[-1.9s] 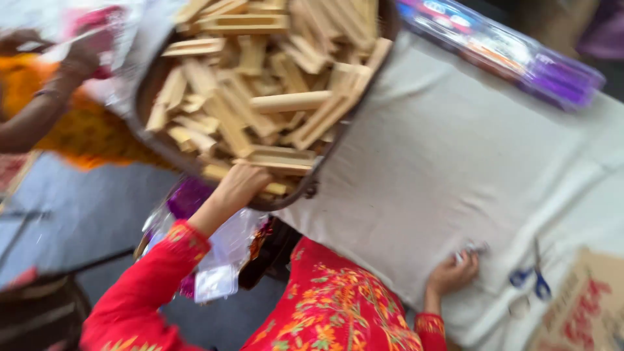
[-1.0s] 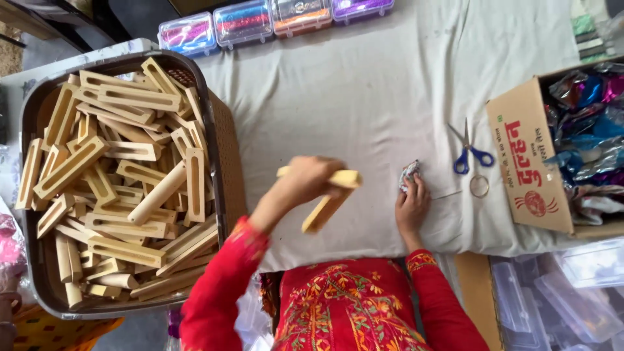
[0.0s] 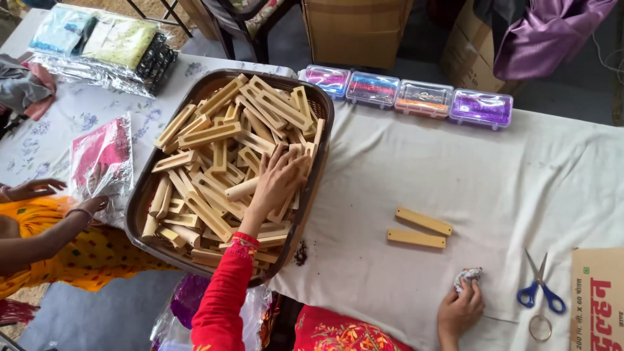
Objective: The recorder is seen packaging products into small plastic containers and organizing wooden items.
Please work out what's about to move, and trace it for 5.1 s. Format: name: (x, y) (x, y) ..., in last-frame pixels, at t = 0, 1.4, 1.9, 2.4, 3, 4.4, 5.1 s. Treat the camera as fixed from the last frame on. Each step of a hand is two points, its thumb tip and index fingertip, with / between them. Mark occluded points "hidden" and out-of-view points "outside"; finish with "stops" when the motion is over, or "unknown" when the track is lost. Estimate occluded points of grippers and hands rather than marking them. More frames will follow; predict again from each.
slotted wooden piece: hidden hidden (380, 210) (361, 202) stops
rounded wooden piece: hidden (295, 177) (295, 177) (295, 177) (315, 194) (344, 213) (340, 205)
left hand: (301, 178)/(304, 154) (297, 169)/(290, 162) (382, 209)/(368, 193) (263, 167)/(258, 165) (319, 185)/(312, 158) (370, 214)/(365, 192) (287, 167)/(273, 146)

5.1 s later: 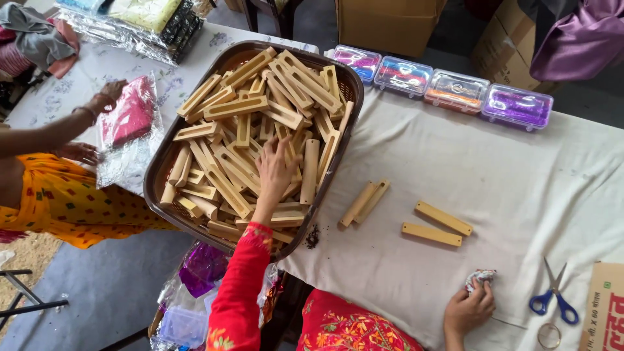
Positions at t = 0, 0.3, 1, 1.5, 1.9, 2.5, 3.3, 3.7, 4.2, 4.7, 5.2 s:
small patterned cloth rag: (480, 279) (480, 278) (480, 278) (475, 276) (475, 275) (475, 275) (476, 277) (467, 264) (429, 229) (469, 256) (458, 254)
slotted wooden piece: (444, 218) (444, 218) (444, 218) (444, 218) (444, 218) (444, 218) (444, 218) (444, 218) (424, 221) (468, 241) (446, 243)
slotted wooden piece: (432, 235) (432, 235) (432, 235) (432, 235) (432, 235) (432, 235) (434, 247) (396, 281) (383, 287) (378, 265) (410, 218)
slotted wooden piece: hidden hidden (285, 153) (390, 181) (358, 174) (361, 169) (354, 162) stops
slotted wooden piece: hidden hidden (266, 183) (372, 196) (358, 188) (345, 181) (340, 173) stops
left hand: (299, 158)/(287, 136) (277, 158)/(275, 140) (270, 173)/(282, 164) (379, 204)/(381, 188) (363, 186)/(354, 168) (359, 196)/(381, 182) (410, 253)/(416, 248) (365, 273)/(382, 272) (355, 281)/(366, 271) (350, 260)/(355, 256) (378, 238)/(369, 223)
right hand: (470, 289)/(474, 281) (470, 289)/(475, 280) (468, 288)/(475, 279) (463, 287)/(472, 278) (462, 285)/(471, 275) (463, 287)/(471, 276) (464, 286)/(473, 277) (460, 270)/(468, 262) (429, 237)/(435, 218) (459, 260)/(478, 249) (448, 265)/(457, 247)

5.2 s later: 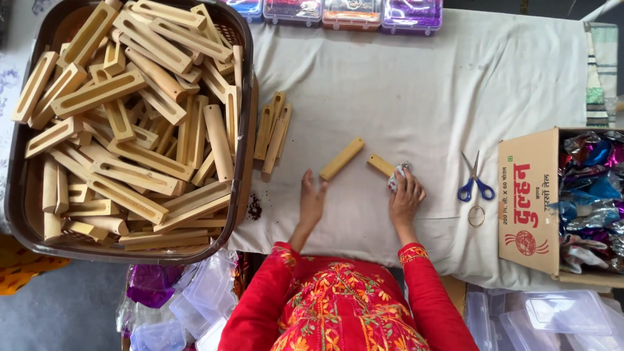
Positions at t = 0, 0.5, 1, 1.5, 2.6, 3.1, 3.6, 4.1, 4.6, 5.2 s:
small patterned cloth rag: (399, 175) (398, 177) (407, 184) (409, 190) (409, 188) (392, 164) (378, 171) (373, 171) (363, 172) (365, 169)
slotted wooden piece: (387, 169) (386, 169) (391, 170) (397, 169) (397, 168) (389, 164) (376, 172) (383, 174) (373, 168) (375, 167)
left hand: (324, 185)/(312, 172) (307, 227)/(285, 203) (364, 262)/(377, 237) (358, 280)/(371, 278) (341, 269)/(342, 265) (339, 268)/(352, 270) (354, 279)/(366, 268) (392, 317)/(413, 311) (413, 326)/(427, 308) (404, 314)/(422, 303)
right hand: (393, 188)/(397, 169) (391, 188)/(397, 170) (400, 194)/(406, 177) (404, 204)/(406, 185) (402, 199)/(406, 183) (384, 172)/(393, 155) (378, 183)/(376, 162) (379, 184)/(368, 162) (371, 177)/(354, 164) (372, 175)/(356, 161)

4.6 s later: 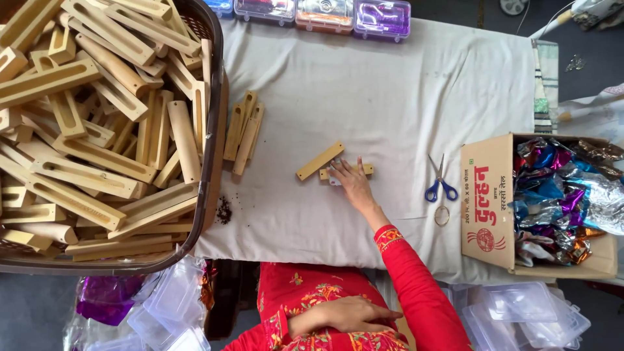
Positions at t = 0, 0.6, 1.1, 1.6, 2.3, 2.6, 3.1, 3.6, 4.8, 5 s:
small patterned cloth rag: (336, 175) (339, 173) (340, 173) (386, 204) (384, 193) (351, 177) (360, 173) (365, 168) (355, 176) (355, 176)
left hand: (388, 334)/(401, 313) (379, 322)/(396, 309) (373, 254)/(380, 247) (332, 188)/(342, 181) (337, 187)/(337, 180) (332, 191)/(334, 187) stops
right hand: (345, 181)/(328, 168) (346, 179)/(329, 165) (345, 183)/(334, 167) (387, 216)/(387, 204) (381, 194)/(388, 186) (343, 193)/(339, 181) (355, 182)/(353, 171) (366, 174)/(363, 160) (357, 185)/(352, 174) (354, 185)/(350, 175)

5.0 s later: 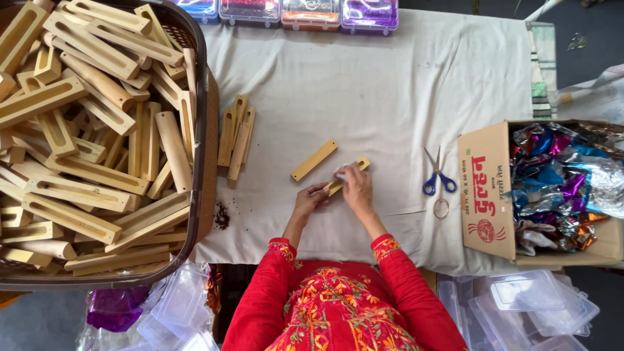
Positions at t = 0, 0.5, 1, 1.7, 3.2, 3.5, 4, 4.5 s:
small patterned cloth rag: (345, 173) (343, 176) (355, 165) (345, 183) (341, 177) (362, 170) (331, 178) (343, 179)
right hand: (345, 182)/(339, 172) (344, 185)/(336, 176) (359, 175)/(353, 160) (344, 190)/(341, 181) (339, 192)/(330, 180) (349, 179)/(350, 173) (334, 185)/(328, 176) (344, 186)/(337, 178)

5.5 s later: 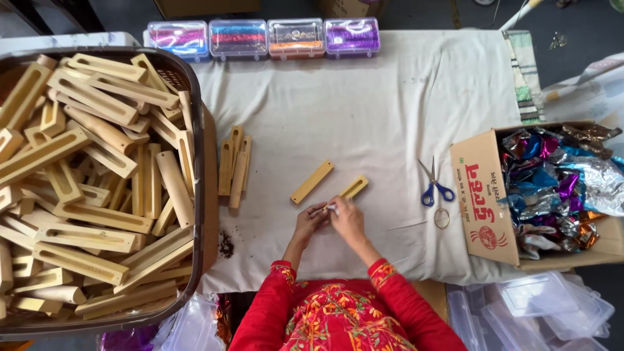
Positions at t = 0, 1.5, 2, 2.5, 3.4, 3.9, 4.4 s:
small patterned cloth rag: (332, 206) (345, 196) (348, 198) (328, 206) (353, 193) (372, 189) (369, 185)
right hand: (332, 209)/(333, 203) (345, 212)/(336, 194) (340, 205)/(339, 199) (333, 214)/(327, 201) (350, 203)/(348, 196) (370, 197)/(369, 185) (368, 201)/(362, 182)

